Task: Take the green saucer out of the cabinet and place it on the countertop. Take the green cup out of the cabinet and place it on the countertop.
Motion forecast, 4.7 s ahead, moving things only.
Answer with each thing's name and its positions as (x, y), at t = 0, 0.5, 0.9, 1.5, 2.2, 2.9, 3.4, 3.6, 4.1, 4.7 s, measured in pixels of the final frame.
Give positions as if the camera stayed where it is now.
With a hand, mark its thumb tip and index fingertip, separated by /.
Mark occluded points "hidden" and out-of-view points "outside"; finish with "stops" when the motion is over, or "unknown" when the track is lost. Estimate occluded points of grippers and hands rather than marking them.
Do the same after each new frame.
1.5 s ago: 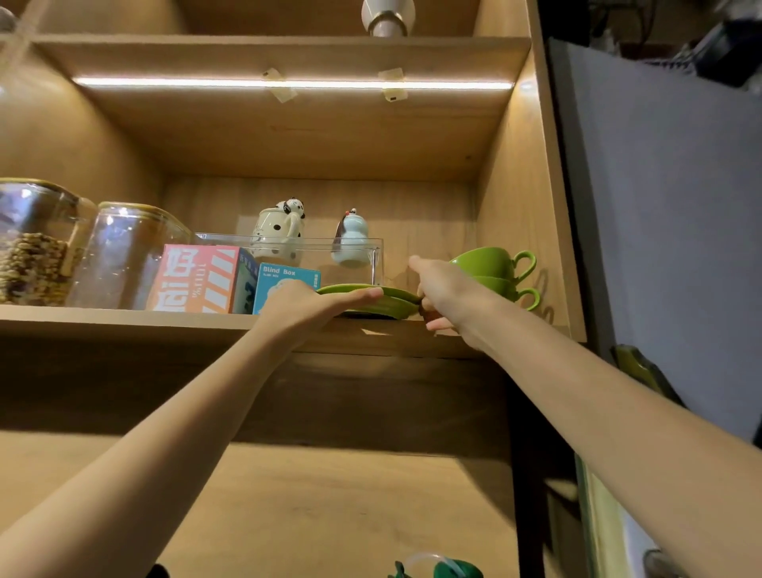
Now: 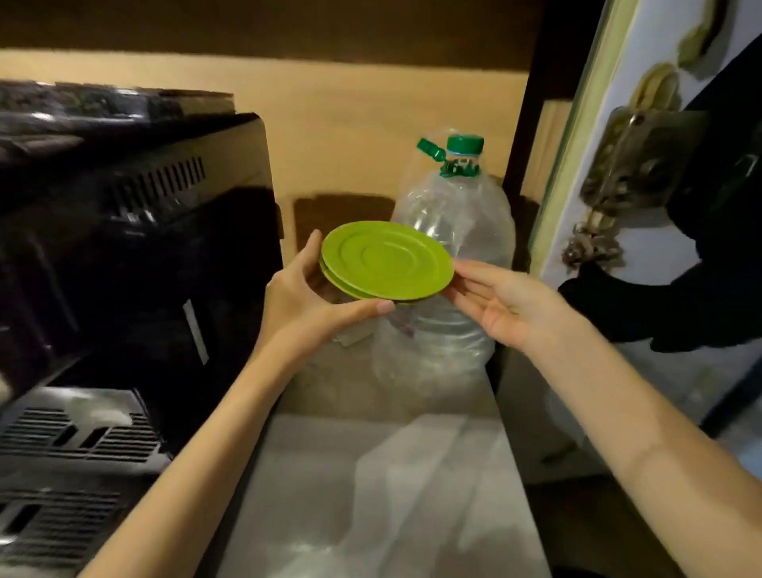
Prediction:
green saucer: (387, 259) (349, 425) (345, 447) (346, 455) (350, 449) stops
left hand: (396, 306)/(331, 233) (354, 483)/(302, 396) (350, 493)/(323, 422) (353, 499)/(310, 430) (388, 421)/(376, 401) (532, 152)/(512, 166) outside outside outside outside
right hand: (447, 265)/(446, 263) (396, 425)/(390, 419) (384, 445)/(385, 442) (386, 459)/(387, 460) (397, 411)/(397, 399) (530, 181)/(514, 159) outside outside outside outside

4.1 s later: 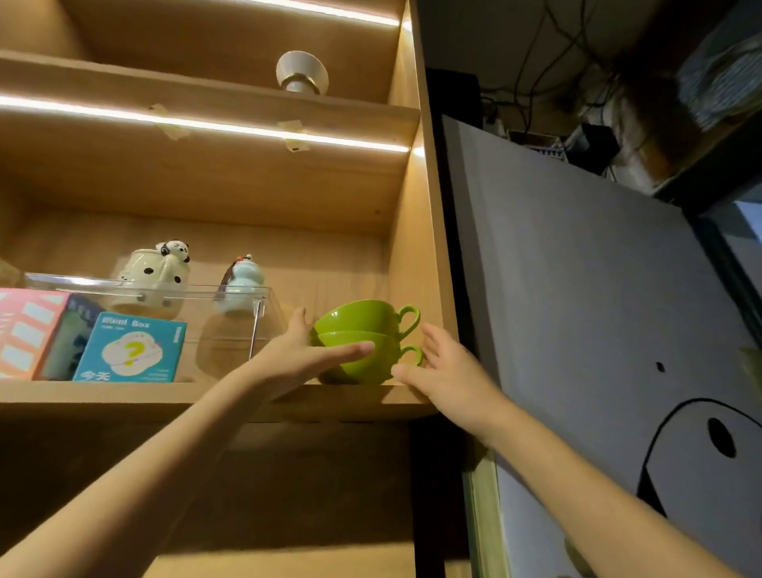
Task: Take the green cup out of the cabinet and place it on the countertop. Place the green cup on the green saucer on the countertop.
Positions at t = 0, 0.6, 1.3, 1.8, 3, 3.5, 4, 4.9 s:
green cup: (358, 318) (356, 306) (357, 493) hidden hidden hidden hidden hidden
green cup: (361, 359) (357, 354) outside hidden hidden hidden hidden hidden
left hand: (381, 355)/(314, 308) (372, 338)/(330, 357) outside/(335, 555) unknown
right hand: (390, 367)/(407, 318) (417, 348)/(414, 339) (483, 548)/(461, 527) unknown

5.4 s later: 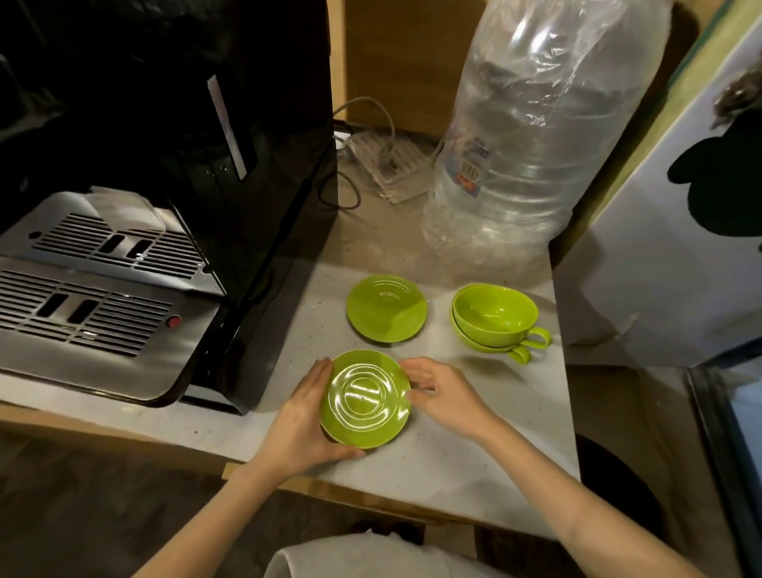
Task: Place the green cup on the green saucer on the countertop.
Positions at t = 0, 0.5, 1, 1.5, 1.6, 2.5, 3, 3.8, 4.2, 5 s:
green cup: (494, 313) (494, 313) (494, 313) (493, 312) (494, 313) (395, 284) (387, 294) (390, 285) stops
green cup: (488, 344) (488, 344) (488, 344) (488, 344) (488, 344) (488, 344) (488, 344) (488, 344) (493, 314) (423, 323)
left hand: (375, 455)/(334, 354) (373, 448)/(343, 345) (425, 370)/(402, 310) (497, 341)/(476, 296) (495, 339)/(475, 300) (395, 320)/(371, 278) (387, 330)/(364, 287) (479, 269)/(476, 261) (463, 296)/(467, 303) (378, 308)/(392, 307)
right hand: (409, 396)/(396, 365) (403, 390)/(397, 357) (468, 325)/(465, 304) (540, 331)/(531, 337) (539, 334)/(533, 338) (435, 313)/(429, 311) (422, 322)/(420, 320) (544, 322)/(540, 321) (517, 345)/(512, 350) (466, 332)/(450, 336)

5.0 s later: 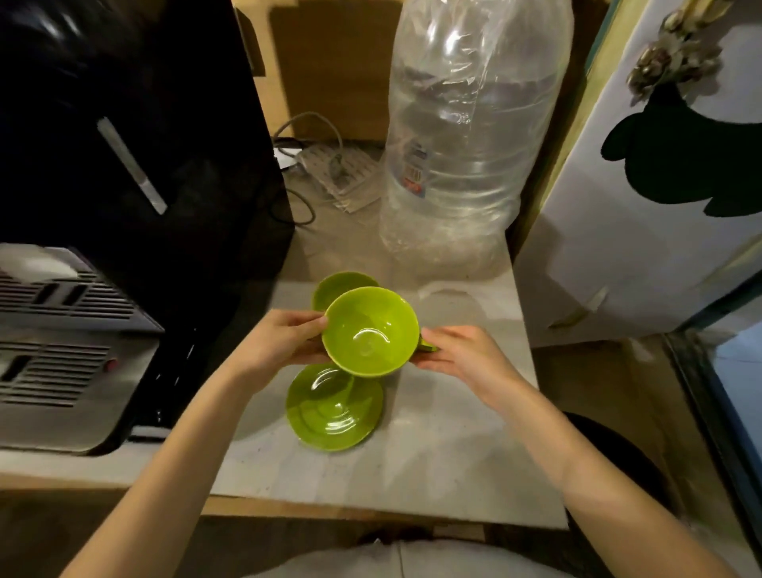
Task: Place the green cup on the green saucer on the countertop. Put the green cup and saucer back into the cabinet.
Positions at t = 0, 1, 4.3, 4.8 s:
green cup: (370, 331) (329, 391) hidden hidden
left hand: (330, 321)/(344, 318) (291, 384)/(301, 379) unknown
right hand: (421, 333)/(409, 338) (379, 380)/(375, 382) unknown

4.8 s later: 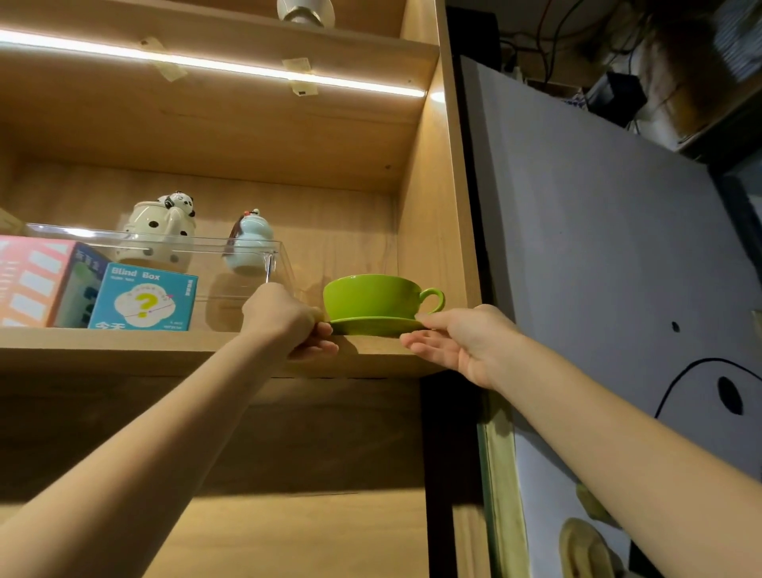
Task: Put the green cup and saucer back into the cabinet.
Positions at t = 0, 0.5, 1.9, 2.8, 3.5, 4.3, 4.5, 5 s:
green saucer: (375, 325) (344, 324) stops
green saucer: hidden hidden hidden hidden hidden (197, 260) (211, 293) (212, 317)
green cup: hidden hidden hidden hidden outside (209, 220) (222, 256) (217, 285)

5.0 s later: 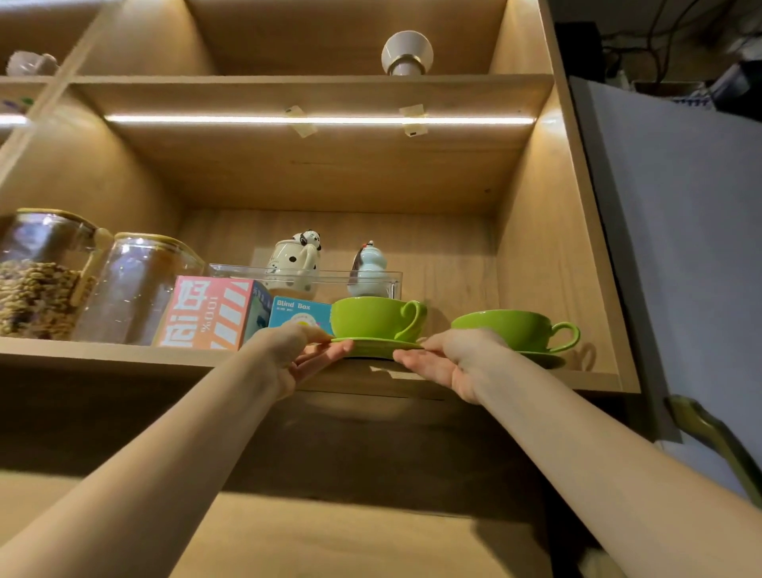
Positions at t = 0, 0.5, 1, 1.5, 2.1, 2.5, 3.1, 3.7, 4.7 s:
green saucer: (530, 359) (530, 359) (530, 359) (542, 360) (563, 364) (567, 366) (550, 371) stops
green saucer: (375, 347) (379, 351) (371, 351) (371, 351) (371, 351) (371, 351) (376, 352) (372, 351) (398, 352)
green cup: (374, 318) (372, 325) (376, 326) (376, 326) (376, 326) (376, 326) (374, 326) (378, 325) (393, 327)
green cup: (504, 329) (504, 329) (504, 329) (511, 332) (521, 333) (520, 332) stops
left hand: (335, 345)/(325, 341) (339, 335)/(330, 347) (483, 358)/(479, 340) (518, 399)/(480, 329) (527, 449)/(522, 336) (541, 454)/(524, 337) (339, 329)/(340, 311) (348, 360)/(351, 326) (402, 399)/(382, 325)
right hand: (417, 347)/(406, 351) (417, 345)/(421, 366) (538, 327)/(524, 318) (537, 353)/(527, 337) (564, 359)/(555, 351) (571, 357)/(559, 347) (475, 378)/(452, 343) (385, 398)/(386, 328) (429, 396)/(420, 329)

